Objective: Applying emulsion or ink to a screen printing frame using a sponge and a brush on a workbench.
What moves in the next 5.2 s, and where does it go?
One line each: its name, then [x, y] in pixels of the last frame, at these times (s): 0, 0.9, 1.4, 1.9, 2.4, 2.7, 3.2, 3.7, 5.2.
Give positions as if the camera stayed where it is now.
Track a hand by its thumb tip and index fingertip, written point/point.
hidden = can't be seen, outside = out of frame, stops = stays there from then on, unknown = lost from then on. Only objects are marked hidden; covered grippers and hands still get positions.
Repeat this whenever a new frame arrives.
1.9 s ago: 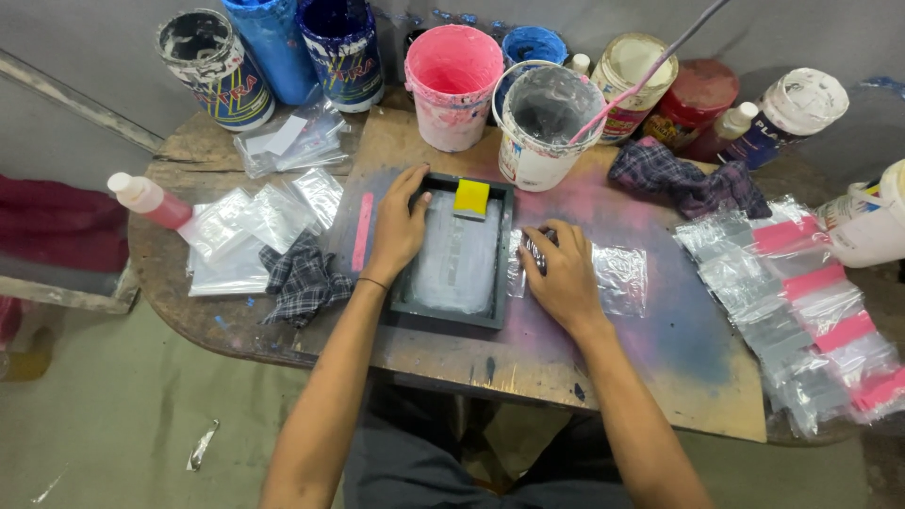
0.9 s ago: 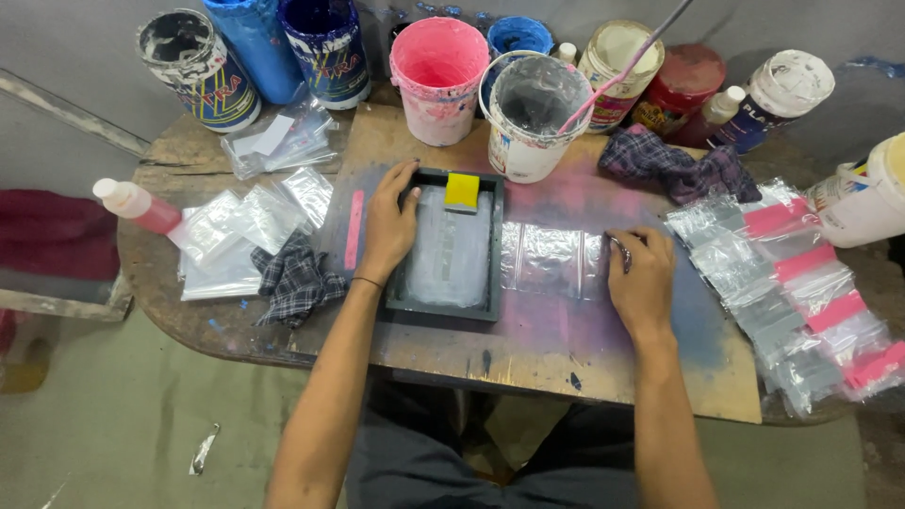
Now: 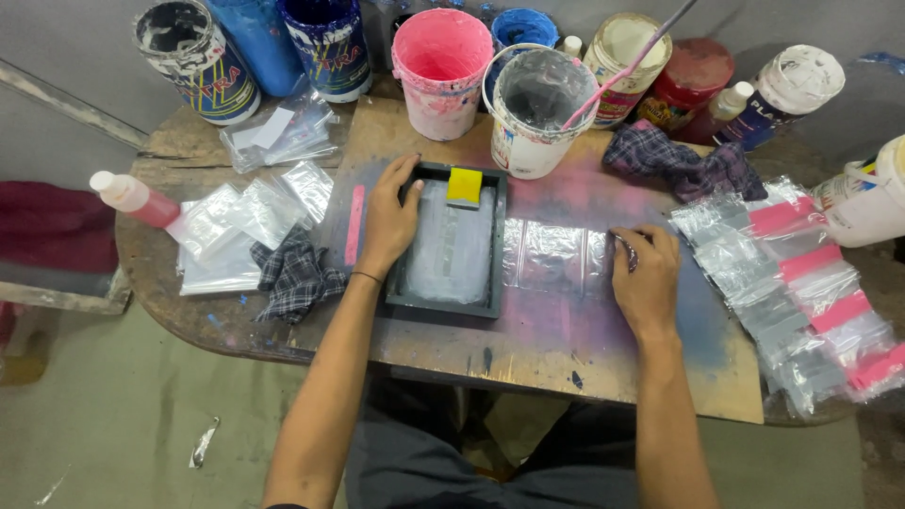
white bucket of gray ink: [540, 113] [542, 112] [572, 104] [537, 120] [496, 137] [487, 137] [482, 140] [477, 123] [478, 107]
long pink and purple stick: [633, 64] [639, 58] [674, 69] [672, 181] [608, 219] [611, 216] [636, 212] [630, 235] [560, 250]
left hand: [418, 180]/[419, 153] [521, 103]/[509, 113] [543, 120]/[530, 123] [495, 161]/[489, 135] [463, 185]/[451, 151] [455, 183]/[443, 153] [448, 181]/[445, 149] [444, 167]/[439, 135] [449, 155]/[440, 126]
right hand: [622, 247]/[615, 234] [662, 17]/[656, 15] [684, 42]/[673, 49] [686, 176]/[665, 174] [650, 216]/[608, 215] [666, 218]/[627, 216] [710, 222]/[668, 221] [701, 237]/[658, 240] [588, 246]/[557, 249]

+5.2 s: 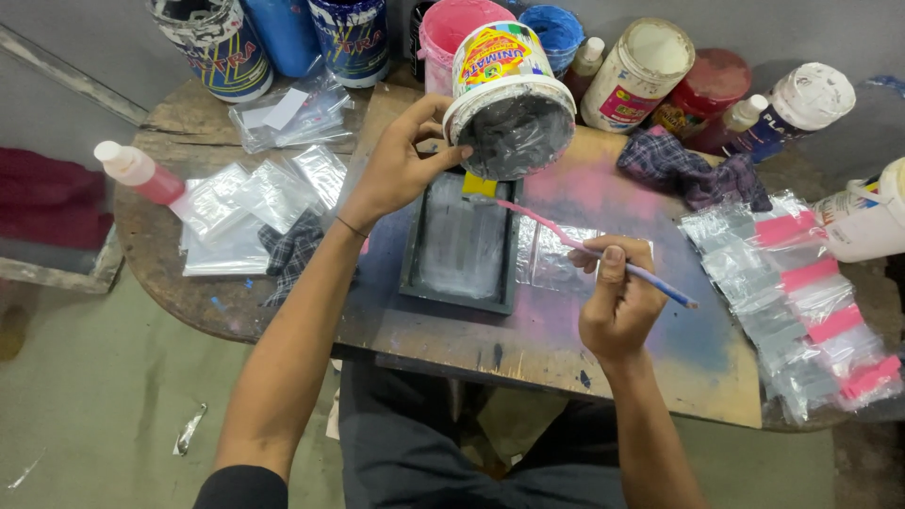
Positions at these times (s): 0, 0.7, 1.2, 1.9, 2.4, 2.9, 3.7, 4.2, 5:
long pink and purple stick: [584, 250] [571, 257] [567, 256] [573, 266] [577, 271] [581, 265] [582, 256] [592, 244] [619, 246]
right hand: [616, 248]/[582, 249] [597, 254]/[566, 258] [593, 257]/[562, 261] [597, 260]/[570, 261] [601, 267]/[578, 268] [606, 261]/[585, 264] [603, 252]/[583, 257] [628, 244]/[599, 242] [668, 238]/[622, 244]

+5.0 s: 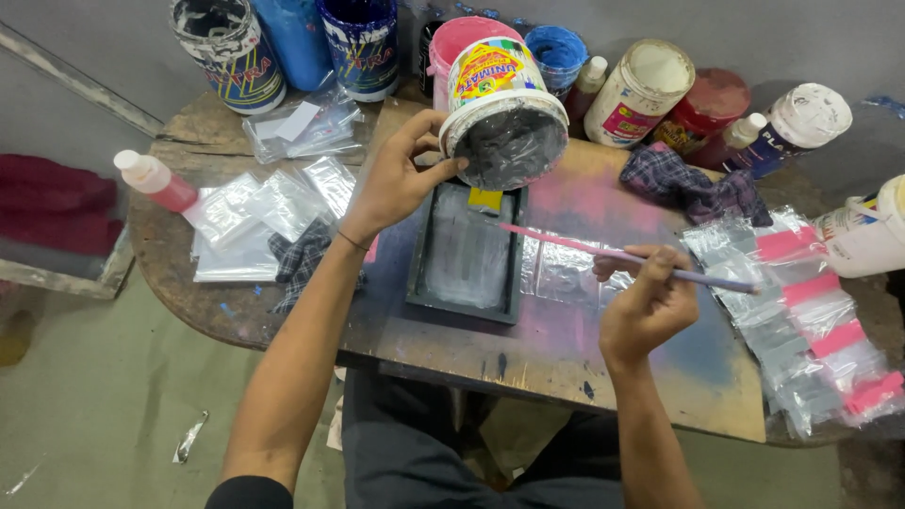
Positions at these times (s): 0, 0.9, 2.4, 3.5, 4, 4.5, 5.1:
white bucket of gray ink: [503, 115] [503, 114] [510, 123] [592, 139] [581, 135] stops
long pink and purple stick: [622, 256] [583, 271] [639, 230] [712, 83] stops
left hand: [469, 159]/[463, 131] [471, 159]/[464, 129] [479, 165]/[471, 136] [578, 141]/[563, 137] [556, 122]/[527, 132] [437, 219]/[434, 187] [422, 235]/[436, 198]
right hand: [670, 249]/[625, 254] [610, 269]/[579, 269] [685, 229]/[642, 231] [673, 205]/[689, 180] [522, 203]/[521, 194] [489, 197]/[487, 177] [483, 200]/[479, 194]

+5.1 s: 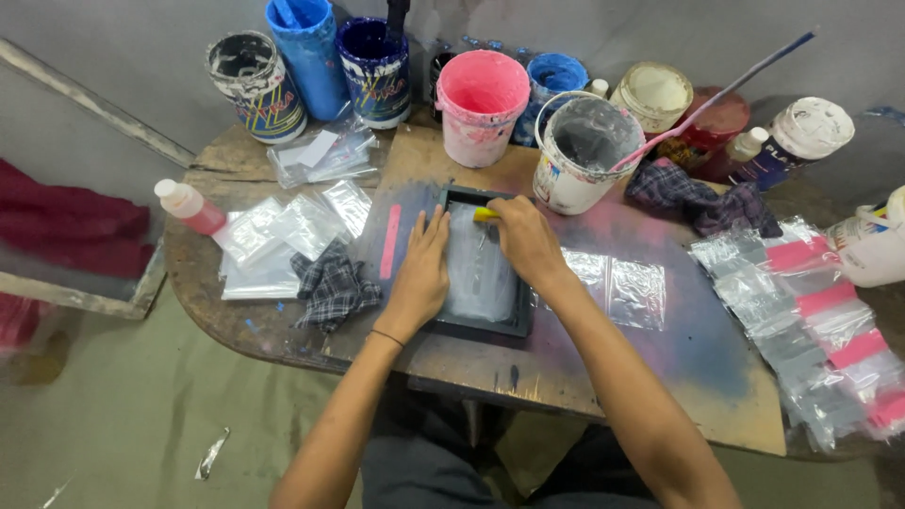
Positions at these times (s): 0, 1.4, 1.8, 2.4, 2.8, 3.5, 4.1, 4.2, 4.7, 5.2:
yellow squeegee: [486, 216] [486, 229] [478, 258] [480, 233] [473, 259] [482, 226] [475, 300] [474, 303] [483, 244] [475, 256]
left hand: [436, 252]/[449, 217] [436, 239]/[437, 205] stops
right hand: [494, 218]/[490, 212] [488, 227]/[487, 221] [492, 266]/[476, 261] [491, 240]/[481, 237] [490, 263]/[476, 262] [493, 229]/[485, 223] [494, 308]/[477, 301] [493, 313]/[476, 306] [494, 254]/[488, 247] [490, 262]/[479, 264]

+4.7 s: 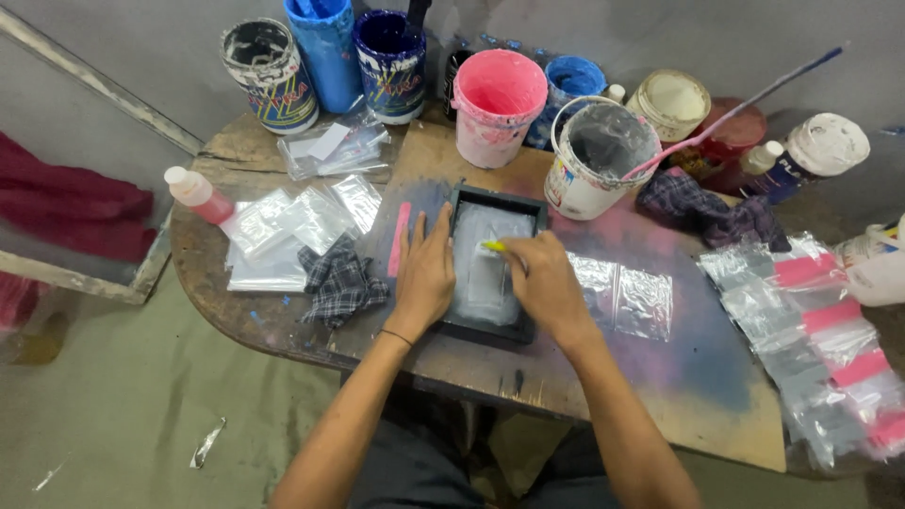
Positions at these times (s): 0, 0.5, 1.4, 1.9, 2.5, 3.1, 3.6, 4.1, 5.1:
yellow squeegee: [493, 246] [483, 257] [490, 232] [485, 291] [500, 219] [486, 301] [488, 227] [482, 296] [480, 269]
right hand: [504, 257]/[498, 249] [499, 264]/[487, 266] [497, 236]/[491, 232] [500, 303]/[485, 295] [508, 221]/[503, 218] [503, 309]/[492, 302] [494, 228]/[490, 227] [497, 305]/[484, 298] [497, 276]/[484, 272]

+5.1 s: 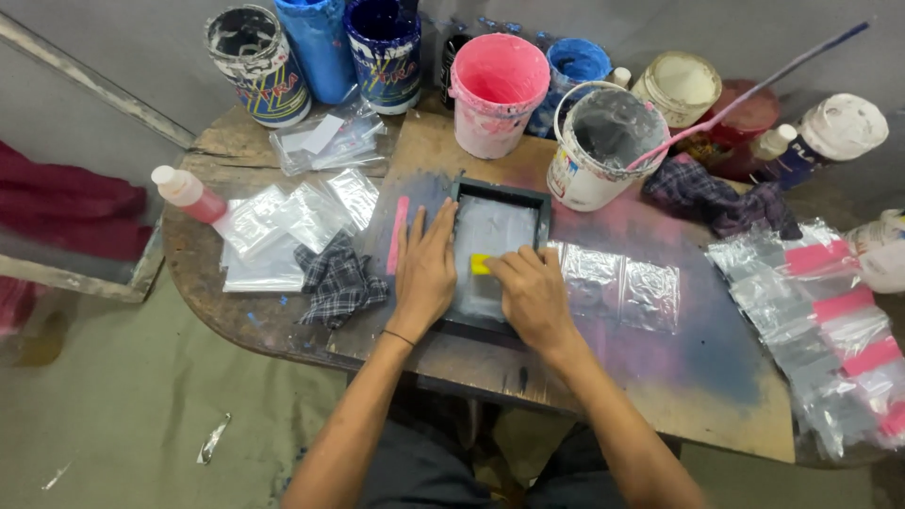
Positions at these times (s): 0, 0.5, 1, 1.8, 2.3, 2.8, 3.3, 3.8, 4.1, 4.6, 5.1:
yellow squeegee: [482, 264] [486, 283] [495, 226] [492, 238] [484, 262] [496, 265] [499, 200] [491, 239] [484, 287] [497, 204] [483, 286]
right hand: [500, 271]/[487, 267] [497, 290]/[489, 286] [499, 231]/[495, 225] [506, 248]/[500, 244] [497, 269]/[488, 266] [507, 272]/[504, 264] [507, 197]/[502, 190] [505, 243]/[497, 239] [505, 299]/[486, 289] [510, 207]/[505, 203] [504, 294]/[486, 286]

